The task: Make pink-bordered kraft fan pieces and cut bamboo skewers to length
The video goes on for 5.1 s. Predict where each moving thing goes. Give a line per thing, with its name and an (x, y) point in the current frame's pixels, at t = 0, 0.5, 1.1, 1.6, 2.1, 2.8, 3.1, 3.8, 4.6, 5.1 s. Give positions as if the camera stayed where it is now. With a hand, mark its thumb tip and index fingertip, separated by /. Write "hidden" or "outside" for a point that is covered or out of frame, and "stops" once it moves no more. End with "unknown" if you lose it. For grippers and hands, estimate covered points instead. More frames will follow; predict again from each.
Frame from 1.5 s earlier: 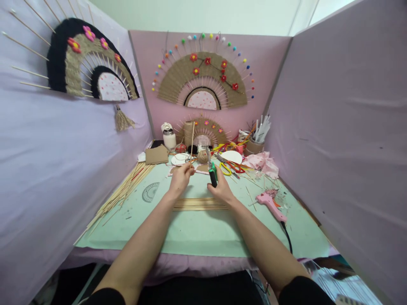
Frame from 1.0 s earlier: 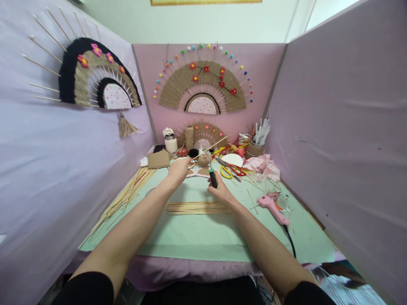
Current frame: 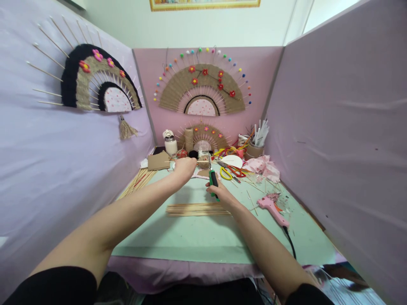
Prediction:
green-handled cutting pliers: (213, 177) (212, 178) (212, 180) (214, 183) (224, 176) (222, 176) (222, 175) (229, 174) (230, 174) (233, 173)
bamboo skewer: (202, 162) (202, 163) (201, 165) (201, 168) (204, 168) (199, 181) (199, 182) hidden hidden hidden
left hand: (191, 164)/(191, 165) (191, 164)/(192, 165) (192, 167)/(192, 168) (198, 169)/(198, 170) (201, 174)/(204, 176) (204, 180)/(204, 180) (204, 180)/(205, 179) (194, 184)/(195, 187) (193, 202)/(196, 205) (189, 199)/(193, 201)
right hand: (208, 188)/(207, 184) (208, 189)/(207, 185) (207, 191)/(206, 184) (208, 192)/(212, 190) (218, 180)/(219, 176) (216, 180)/(219, 178) (216, 180)/(218, 176) (222, 177)/(225, 175) (224, 177)/(227, 174) (227, 175)/(230, 172)

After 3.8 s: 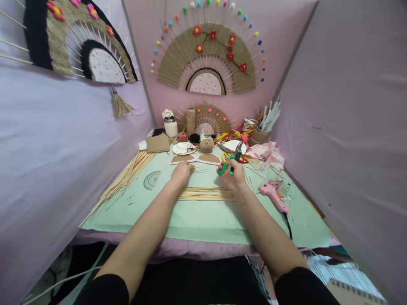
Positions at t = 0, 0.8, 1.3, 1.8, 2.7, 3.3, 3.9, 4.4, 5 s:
green-handled cutting pliers: (233, 158) (234, 159) (237, 157) (235, 158) (229, 158) (229, 158) (226, 158) (223, 160) (217, 162)
bamboo skewer: hidden hidden (198, 185) (182, 136) (191, 141) (195, 144) (195, 144) (195, 144) (195, 141)
left hand: (194, 168)/(195, 171) (193, 185)/(195, 189) (189, 183)/(193, 185) (183, 149)/(184, 151) (198, 161)/(199, 161) (200, 165)/(201, 168) (199, 165)/(201, 165) stops
right hand: (225, 162)/(229, 160) (227, 162)/(230, 159) (231, 160)/(234, 157) (230, 160)/(232, 159) (225, 162)/(226, 158) (224, 162)/(225, 158) (218, 165)/(221, 159) (215, 167)/(218, 160) (210, 172)/(211, 162)

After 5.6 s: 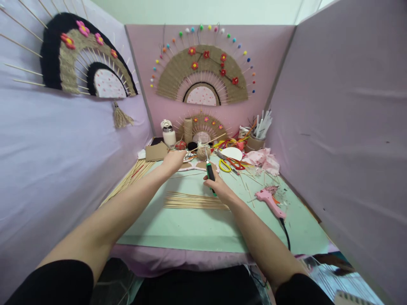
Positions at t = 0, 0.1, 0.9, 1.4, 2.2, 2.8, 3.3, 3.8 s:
green-handled cutting pliers: (210, 171) (210, 170) (211, 171) (211, 172) (216, 173) (217, 170) (228, 165) (227, 164)
bamboo skewer: (202, 147) (202, 148) (198, 155) (197, 157) (198, 159) (193, 168) hidden hidden
left hand: (182, 157)/(185, 158) (184, 156)/(186, 156) (187, 157)/(188, 158) (187, 159)/(188, 160) (192, 161)/(193, 161) (184, 171)/(185, 172) (194, 188)/(194, 189) (195, 194)/(192, 193)
right hand: (204, 182)/(206, 175) (205, 181)/(206, 177) (206, 179)/(207, 177) (205, 180)/(207, 177) (208, 178)/(212, 178) (210, 175)/(213, 172) (220, 168)/(224, 165) (218, 169)/(223, 166)

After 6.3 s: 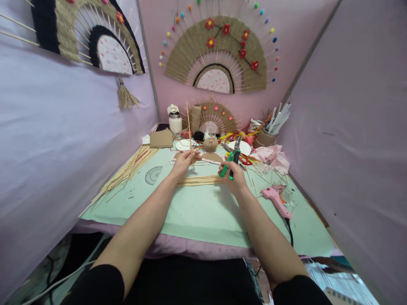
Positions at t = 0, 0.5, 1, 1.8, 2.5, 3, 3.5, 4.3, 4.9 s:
green-handled cutting pliers: (232, 158) (231, 158) (230, 158) (229, 159) (223, 160) (222, 161) (218, 163) (220, 164) (223, 165)
bamboo skewer: (189, 136) (192, 137) (196, 137) (200, 135) (197, 134) (203, 132) (204, 139) (205, 145) (208, 147)
left hand: (198, 152)/(199, 153) (198, 159)/(200, 158) (200, 160)/(201, 158) (200, 160)/(202, 159) (199, 159)/(201, 159) (198, 157)/(201, 158) (189, 143)/(190, 142) (194, 147)/(195, 146) (201, 146)/(202, 147)
right hand: (224, 162)/(229, 160) (223, 162)/(228, 160) (222, 163)/(225, 159) (220, 163)/(223, 159) (215, 166)/(216, 160) (214, 167)/(215, 164) (211, 170)/(213, 169) (213, 168)/(214, 168) (215, 169)/(219, 168)

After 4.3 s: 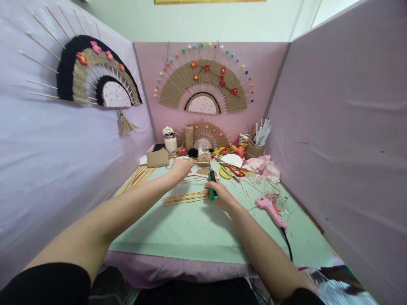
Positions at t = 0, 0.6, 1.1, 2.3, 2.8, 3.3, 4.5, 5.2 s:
green-handled cutting pliers: (212, 179) (215, 179) (221, 178) (227, 173) (228, 173) (228, 173) (223, 173) (222, 173)
bamboo skewer: hidden hidden hidden hidden hidden hidden (179, 171) (181, 163)
left hand: (188, 165)/(189, 163) (194, 164)/(195, 164) (197, 164)/(197, 165) (187, 183)/(188, 184) (189, 193)/(190, 196) (186, 187)/(186, 190) (186, 176)/(187, 179) (186, 180)/(187, 184)
right hand: (206, 183)/(208, 183) (208, 184)/(212, 182) (212, 180)/(217, 182) (219, 173)/(222, 173) (220, 173)/(224, 173) (221, 173)/(224, 172) (216, 176)/(220, 173) (215, 176)/(219, 175)

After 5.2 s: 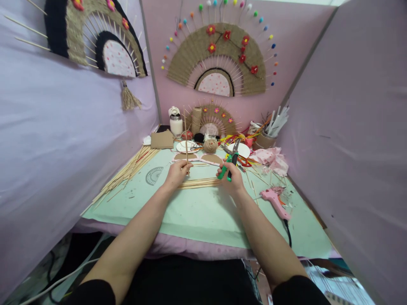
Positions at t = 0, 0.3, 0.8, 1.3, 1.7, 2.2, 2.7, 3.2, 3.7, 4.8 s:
green-handled cutting pliers: (231, 160) (231, 160) (230, 160) (229, 161) (229, 161) (228, 161) (227, 161) (225, 162) (220, 163) (221, 164)
bamboo skewer: (187, 146) (187, 142) (189, 140) (188, 140) (190, 140) (187, 140) (188, 139) (193, 141) (214, 134) (208, 144)
left hand: (191, 164)/(192, 168) (191, 164)/(191, 168) (191, 166)/(192, 165) (190, 166)/(190, 165) (190, 166)/(191, 166) (190, 166)/(191, 166) (190, 166)/(191, 166) (192, 160)/(193, 160) (190, 142)/(194, 139) (194, 144)/(198, 143)
right hand: (224, 163)/(228, 162) (223, 163)/(227, 163) (223, 163)/(224, 160) (222, 163)/(223, 160) (222, 163)/(223, 160) (221, 164)/(222, 161) (220, 164)/(221, 162) (217, 165)/(219, 160) (212, 169)/(214, 166) (214, 168)/(215, 165)

